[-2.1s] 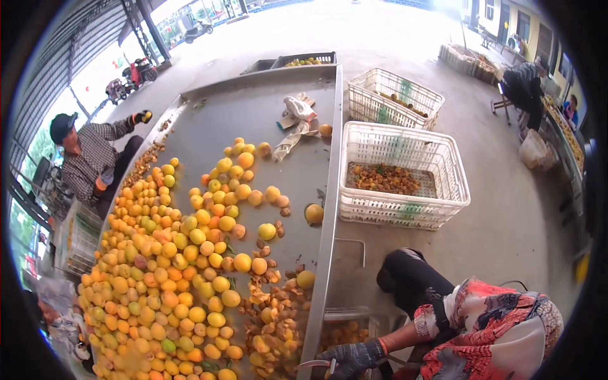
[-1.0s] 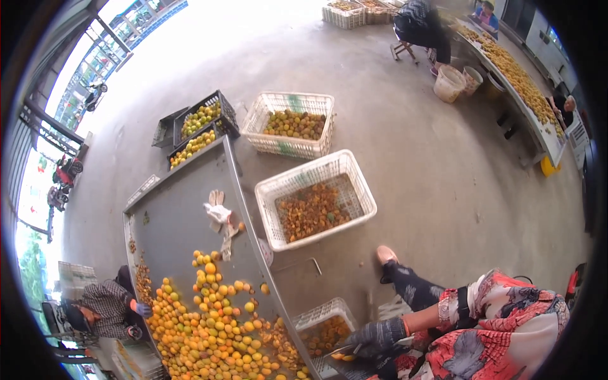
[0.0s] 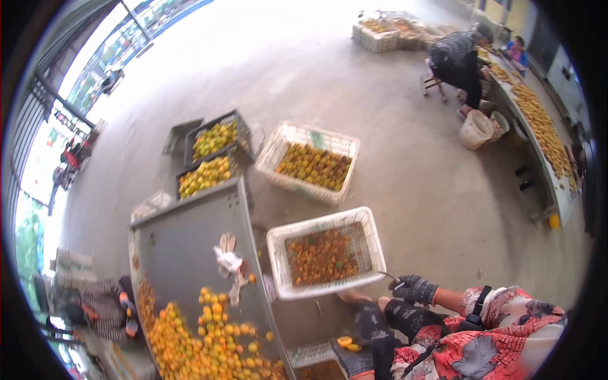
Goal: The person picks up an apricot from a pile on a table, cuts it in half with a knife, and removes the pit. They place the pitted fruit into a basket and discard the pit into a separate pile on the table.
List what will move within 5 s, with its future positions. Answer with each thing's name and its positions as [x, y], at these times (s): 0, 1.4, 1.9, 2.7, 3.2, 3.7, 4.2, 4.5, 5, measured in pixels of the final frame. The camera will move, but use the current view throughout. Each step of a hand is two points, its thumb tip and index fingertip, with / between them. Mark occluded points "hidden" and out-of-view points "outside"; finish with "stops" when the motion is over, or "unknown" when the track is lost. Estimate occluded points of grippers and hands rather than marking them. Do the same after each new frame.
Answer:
white crate of greenish whole apricots: [309, 162] [305, 160] [309, 168] [320, 162] [335, 171] [369, 195] [397, 190] [398, 196] [397, 196]
curved knife: [390, 277] [319, 168] [323, 195] hidden hidden hidden hidden hidden hidden
apricot half: [345, 341] [370, 252] [364, 275] [389, 267] [396, 268] [419, 279] [456, 235] [458, 239] [447, 215]
apricot half: [353, 348] [377, 251] [369, 274] [395, 265] [402, 268] [424, 279] [460, 234] [461, 238] [450, 213]
left hand: [336, 342]/[346, 335] [361, 253]/[367, 248] [357, 278]/[361, 271] [383, 271]/[387, 267] [389, 272]/[392, 267] [415, 278]/[412, 277] [452, 234]/[453, 234] [453, 238]/[454, 238] [441, 216]/[440, 216]
right hand: [395, 293]/[391, 289] [323, 175]/[322, 172] [326, 198]/[325, 192] [350, 180]/[346, 177] [376, 184]/[374, 181] [412, 218]/[411, 217] [441, 212]/[439, 210] [442, 216]/[440, 215] [402, 181]/[397, 181]

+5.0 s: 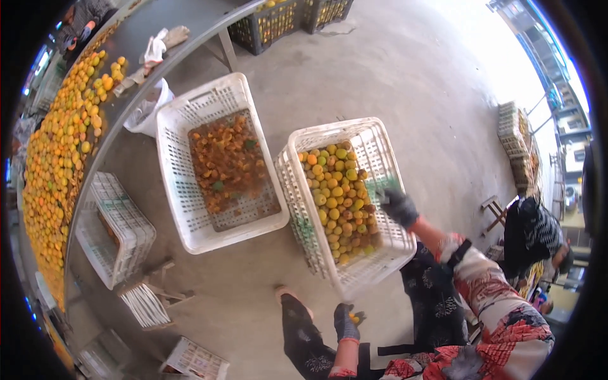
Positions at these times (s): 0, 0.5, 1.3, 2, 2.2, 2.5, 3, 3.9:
white crate of greenish whole apricots: [344, 204] [352, 180] [366, 309] hidden hidden hidden hidden hidden
curved knife: hidden [347, 113] [417, 145] hidden hidden hidden hidden hidden
apricot half: [351, 315] [378, 272] outside hidden hidden hidden hidden hidden
apricot half: [356, 320] [383, 273] outside hidden hidden hidden hidden hidden
left hand: [345, 305]/[344, 303] [370, 266]/[366, 268] outside/[352, 376] unknown
right hand: [379, 201]/[375, 191] [357, 118]/[350, 113] [436, 163]/[426, 145] unknown

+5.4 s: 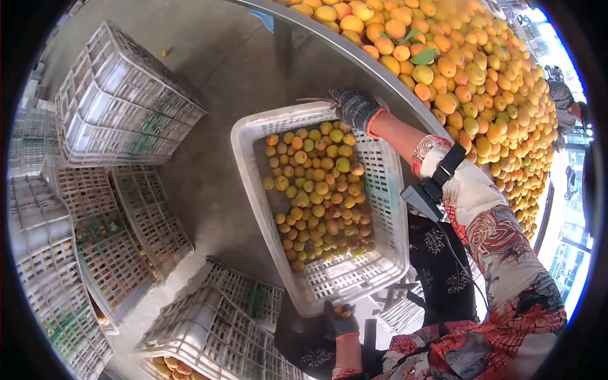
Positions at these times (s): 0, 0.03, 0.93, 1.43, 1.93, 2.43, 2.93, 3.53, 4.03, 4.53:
white crate of greenish whole apricots: [321, 204] [321, 204] [322, 191] [350, 199] [380, 232] [380, 232] [380, 232] [354, 193] [380, 173] [385, 190]
curved knife: [321, 100] [320, 101] [314, 94] [364, 149] [498, 292] [505, 310] [491, 297] [422, 156] [459, 190] [487, 222]
apricot half: [338, 311] [338, 308] [336, 283] [373, 294] [423, 331] [433, 361] [423, 350] [386, 295] [398, 275] [428, 303]
apricot half: [346, 314] [345, 311] [342, 288] [380, 297] [426, 332] [436, 359] [426, 348] [390, 297] [402, 277] [430, 305]
left hand: [325, 304]/[332, 302] [325, 301]/[331, 299] [325, 276]/[330, 275] [361, 290]/[364, 288] [421, 329]/[421, 323] [434, 358]/[436, 356] [423, 349]/[422, 345] [379, 291]/[377, 288] [393, 271]/[390, 269] [426, 304]/[424, 297]
right hand: [337, 107]/[331, 96] [336, 107]/[331, 96] [326, 101]/[320, 87] [371, 161]/[364, 143] [486, 312]/[483, 302] [495, 324]/[496, 317] [484, 309]/[483, 300] [423, 176]/[424, 164] [453, 179]/[458, 161] [481, 238]/[479, 229]

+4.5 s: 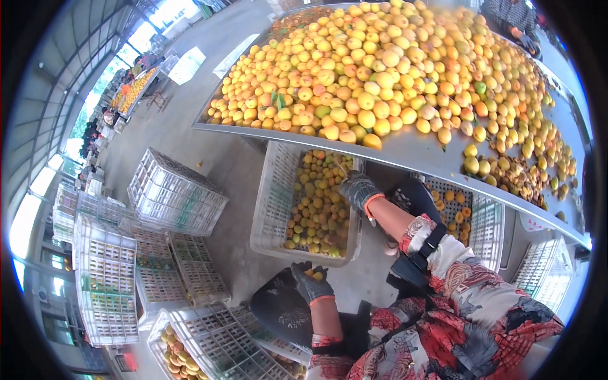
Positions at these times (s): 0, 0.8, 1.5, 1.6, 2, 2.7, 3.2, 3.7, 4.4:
curved knife: [343, 171] [417, 226] [405, 235] [382, 245] [381, 236] [482, 268] [487, 276] [513, 272] [514, 318]
apricot half: [310, 273] [322, 308] [356, 259] [357, 248] [357, 243] [431, 252] [427, 269] [445, 252] [450, 268]
apricot half: [317, 276] [332, 311] [369, 268] [371, 261] [371, 253] [464, 280] [461, 296] [490, 293] [489, 338]
left hand: [292, 265]/[301, 264] [307, 300]/[316, 297] [345, 254]/[353, 241] [342, 241]/[353, 230] [353, 243]/[356, 227] [418, 247]/[433, 238] [421, 263]/[428, 256] [445, 256]/[443, 253] [446, 270]/[455, 265]
right hand: [341, 188]/[347, 183] [429, 249]/[420, 241] [417, 254]/[401, 245] [387, 263]/[381, 243] [372, 265]/[375, 244] [469, 291]/[467, 271] [467, 306]/[469, 285] [495, 301]/[491, 284] [491, 345]/[496, 326]

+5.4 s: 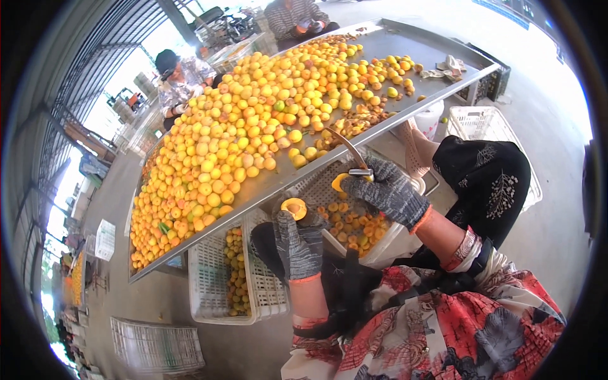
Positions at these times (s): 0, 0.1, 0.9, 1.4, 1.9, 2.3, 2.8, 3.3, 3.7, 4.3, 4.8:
curved knife: [355, 156] [358, 154] [323, 105] [353, 91] [336, 103] [328, 105] [318, 131] [284, 103] [280, 100] [292, 123] [293, 137]
apricot half: [294, 208] [295, 206] [297, 178] [325, 147] [322, 151] [320, 155] [322, 158] hidden hidden hidden hidden
whole yellow apricot: [295, 136] [295, 136] [295, 136] [295, 136] [295, 136] [295, 136] [295, 136] [299, 136] [301, 145] [301, 191] [304, 197]
left hand: [286, 216]/[289, 198] [286, 215]/[289, 198] [282, 172]/[294, 171] [318, 143]/[322, 143] [330, 146]/[327, 150] [316, 149]/[318, 152] [317, 151]/[322, 154] [317, 151]/[317, 151] [289, 136]/[291, 134] [277, 145]/[283, 145] [289, 143]/[290, 147]
right hand: [351, 186]/[345, 172] [351, 185]/[346, 171] [312, 126]/[307, 126] [337, 98]/[336, 97] [325, 109]/[325, 102] [327, 115]/[323, 109] [323, 134]/[318, 127] [292, 110]/[285, 101] [281, 110]/[278, 108] [301, 131]/[297, 124] [306, 145]/[301, 139]

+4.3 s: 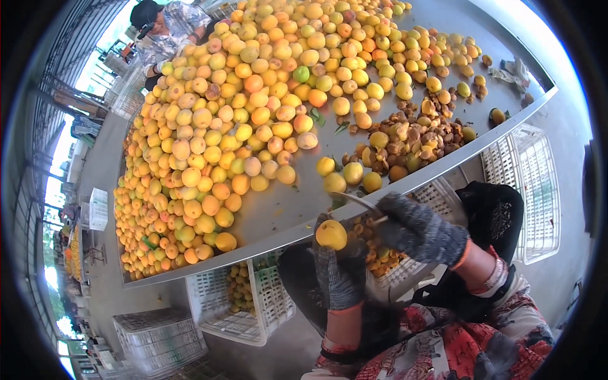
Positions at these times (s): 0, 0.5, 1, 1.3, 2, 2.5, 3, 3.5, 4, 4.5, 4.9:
curved knife: [363, 204] [355, 225] [354, 219] [342, 214] [365, 228] [368, 219] [357, 224] [402, 206] [374, 222] [420, 181] [417, 204]
whole yellow apricot: [331, 235] [336, 240] [345, 241] [334, 238] [341, 235] [349, 232] [347, 236] [352, 245] [375, 250] [361, 242] [378, 233]
left hand: [324, 246]/[329, 224] [345, 234]/[338, 219] [353, 237]/[334, 215] [343, 235]/[330, 215] [349, 227]/[350, 211] [348, 222]/[357, 207] [355, 223]/[355, 216] [345, 234]/[359, 227] [377, 243]/[378, 233] [355, 230]/[368, 218] [371, 236]/[369, 219]
right hand: [382, 239]/[374, 211] [383, 257]/[374, 238] [381, 249]/[370, 232] [375, 247]/[362, 228] [379, 251]/[371, 233] [383, 249]/[374, 224] [383, 252]/[370, 236] [404, 247]/[396, 224] [388, 257]/[379, 221] [409, 229]/[403, 205] [404, 240]/[396, 205]

